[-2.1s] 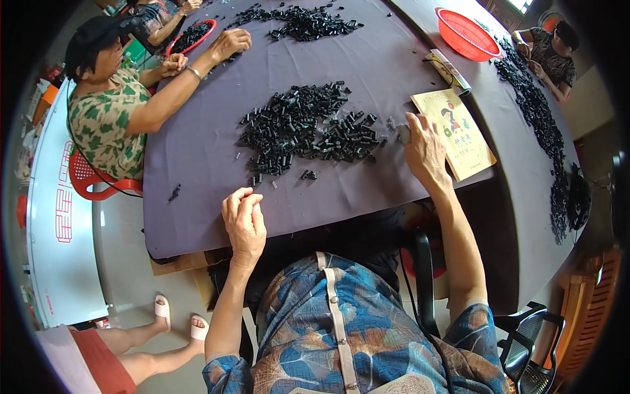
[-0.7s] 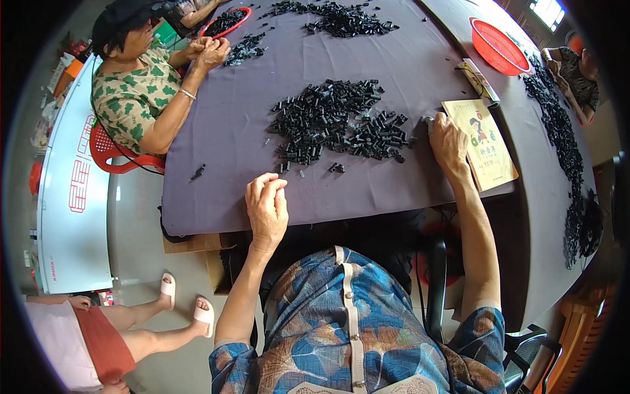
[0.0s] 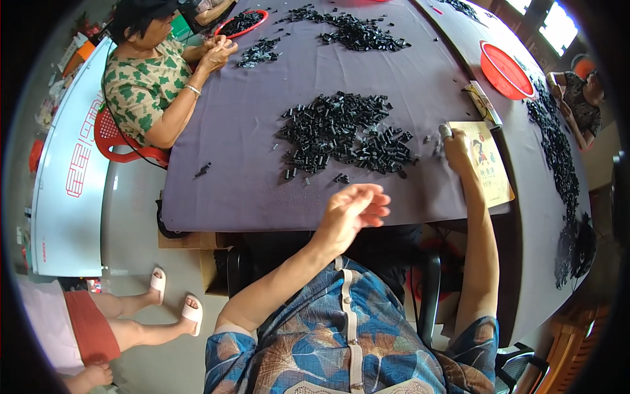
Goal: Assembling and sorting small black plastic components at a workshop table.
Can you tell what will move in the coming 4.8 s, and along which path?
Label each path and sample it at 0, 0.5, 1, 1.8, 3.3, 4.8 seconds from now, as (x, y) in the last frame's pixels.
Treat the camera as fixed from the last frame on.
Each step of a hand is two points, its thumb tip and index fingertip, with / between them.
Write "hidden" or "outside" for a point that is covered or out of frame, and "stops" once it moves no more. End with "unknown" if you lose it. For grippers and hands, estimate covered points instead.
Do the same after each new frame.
bunch of small clear plastic pieces: hidden hidden hidden (162, 209) (147, 232) hidden
left hand: (366, 189)/(378, 189) (358, 160)/(371, 160) (317, 150)/(332, 145) (152, 199)/(153, 197) (136, 234)/(139, 220) (69, 241)/(70, 237)
right hand: (440, 130)/(441, 138) (355, 170)/(366, 169) (315, 148)/(322, 146) (353, 151)/(351, 163) (348, 184)/(350, 192) (352, 182)/(353, 188)

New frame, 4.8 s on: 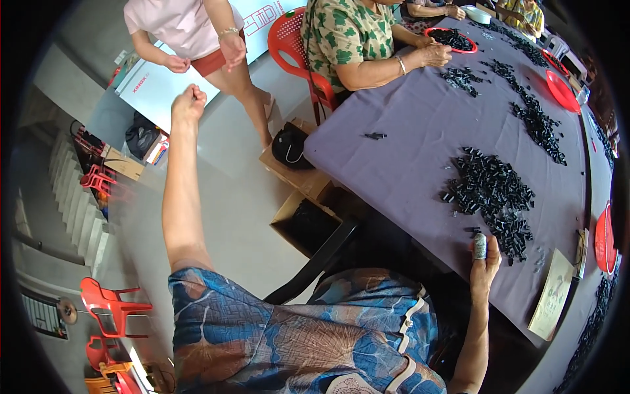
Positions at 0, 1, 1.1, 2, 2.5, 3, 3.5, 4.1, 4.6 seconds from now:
left hand: (192, 86)/(196, 84) (201, 65)/(199, 62) (188, 62)/(192, 56) (434, 189)/(447, 187) (446, 205)/(458, 202) (449, 209)/(459, 208) (446, 205)/(454, 205) (452, 209)/(458, 207) (451, 207)/(459, 207)
right hand: (477, 241)/(474, 246) (479, 247)/(477, 251) (473, 240)/(472, 243) (523, 250)/(528, 238) (503, 209)/(504, 201) (515, 209)/(517, 197) (540, 242)/(541, 227) (537, 260)/(539, 259) (537, 251)/(540, 243)

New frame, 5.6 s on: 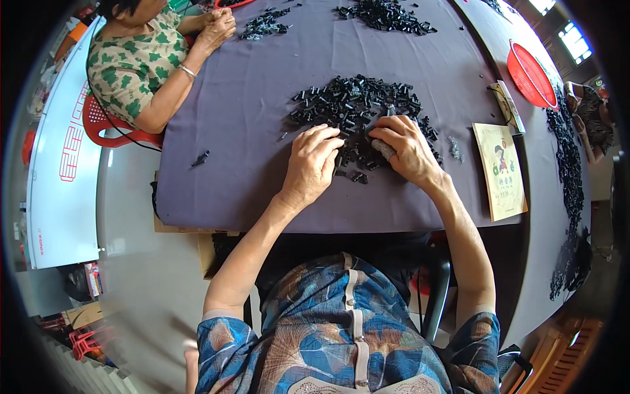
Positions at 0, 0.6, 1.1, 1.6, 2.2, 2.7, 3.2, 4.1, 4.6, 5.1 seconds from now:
left hand: (334, 151)/(339, 143) (334, 152)/(338, 144) (330, 146)/(335, 140) (326, 145)/(331, 139) (329, 149)/(333, 141) (328, 148)/(332, 140) (329, 148)/(332, 140) (328, 149)/(330, 143) (306, 162)/(307, 151) (318, 169)/(320, 160)
right hand: (384, 146)/(372, 134) (354, 111)/(348, 99) (352, 144)/(345, 126) (364, 150)/(354, 134) (372, 133)/(369, 113) (372, 135)/(376, 112) (388, 123)/(403, 96) (369, 155)/(364, 144) (376, 167)/(368, 154) (409, 165)/(404, 150)

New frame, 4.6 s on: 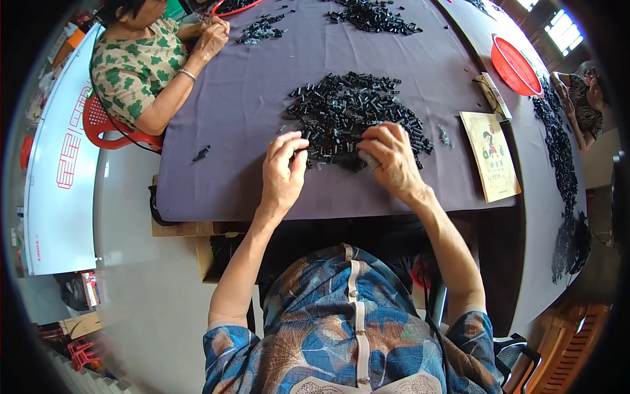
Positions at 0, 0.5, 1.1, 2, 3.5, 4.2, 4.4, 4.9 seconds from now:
small black plastic part: hidden hidden hidden hidden hidden (304, 162) (311, 169) (322, 174)
left hand: (303, 152)/(304, 142) (315, 159)/(317, 150) (315, 160)/(317, 152) (319, 161)/(320, 151) (295, 158)/(296, 151) (307, 166)/(305, 157) (312, 174)/(313, 158) (326, 176)/(323, 167)
right hand: (370, 155)/(361, 143) (401, 152)/(395, 137) (443, 152)/(432, 139) (373, 139)/(361, 122) (332, 170)/(332, 166) (353, 191)/(342, 179) (358, 191)/(345, 176) (351, 193)/(346, 176)

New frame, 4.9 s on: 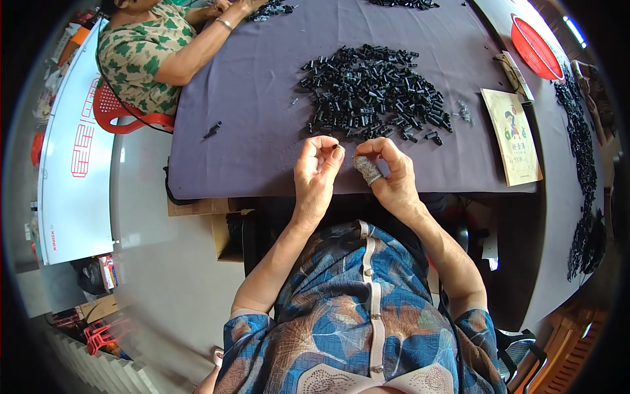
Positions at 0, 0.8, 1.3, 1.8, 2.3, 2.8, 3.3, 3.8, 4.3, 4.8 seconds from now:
small black plastic part: (336, 147) (350, 164) (341, 151) (337, 147) (338, 147) (341, 149) (347, 155) (345, 150) stops
left hand: (340, 150)/(337, 140) (347, 157)/(345, 157) (332, 147)/(334, 147) (327, 144)/(328, 141) (327, 144)/(329, 141) (332, 144)/(332, 142) (339, 149)/(339, 147) (340, 153)/(339, 145) (344, 154)/(340, 146) (338, 150)/(337, 139)
right hand: (367, 167)/(361, 149) (369, 173)/(361, 160) (366, 161)/(358, 146) (357, 135)/(348, 132) (355, 138)/(349, 130) (366, 164)/(358, 151) (357, 167)/(356, 155) (359, 168)/(359, 154) (359, 167)/(357, 155) (350, 170)/(354, 153)

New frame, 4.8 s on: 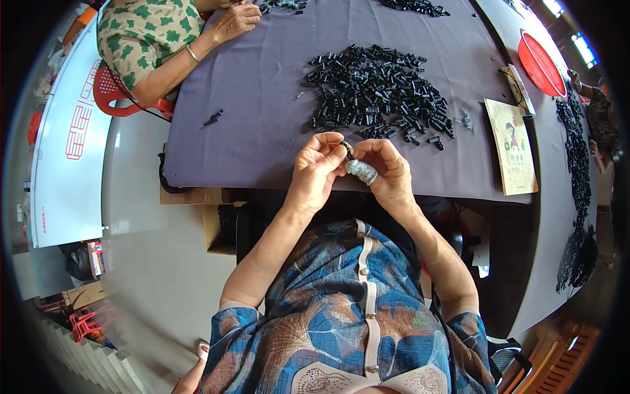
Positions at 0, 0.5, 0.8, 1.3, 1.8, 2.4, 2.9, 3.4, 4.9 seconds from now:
small black plastic part: (345, 146) (354, 160) (354, 162) (353, 162) (354, 162) (315, 141) (316, 138) (318, 139) (324, 149)
small black plastic part: (350, 155) (356, 167) hidden hidden hidden hidden hidden hidden hidden
left hand: (341, 147)/(340, 136) (349, 158)/(349, 138) (349, 157)/(349, 138) (347, 160)/(349, 141) (347, 158)/(348, 139) (308, 132)/(313, 128) (310, 132)/(313, 127) (311, 131)/(314, 129) (319, 139)/(323, 135)
right hand: (351, 168)/(357, 151) (347, 178)/(351, 153) (348, 176)/(351, 157) (353, 172)/(351, 156) (347, 172)/(349, 156) (374, 164)/(365, 146) (347, 143)/(341, 132) (356, 153)/(344, 136) (400, 134)/(400, 129)

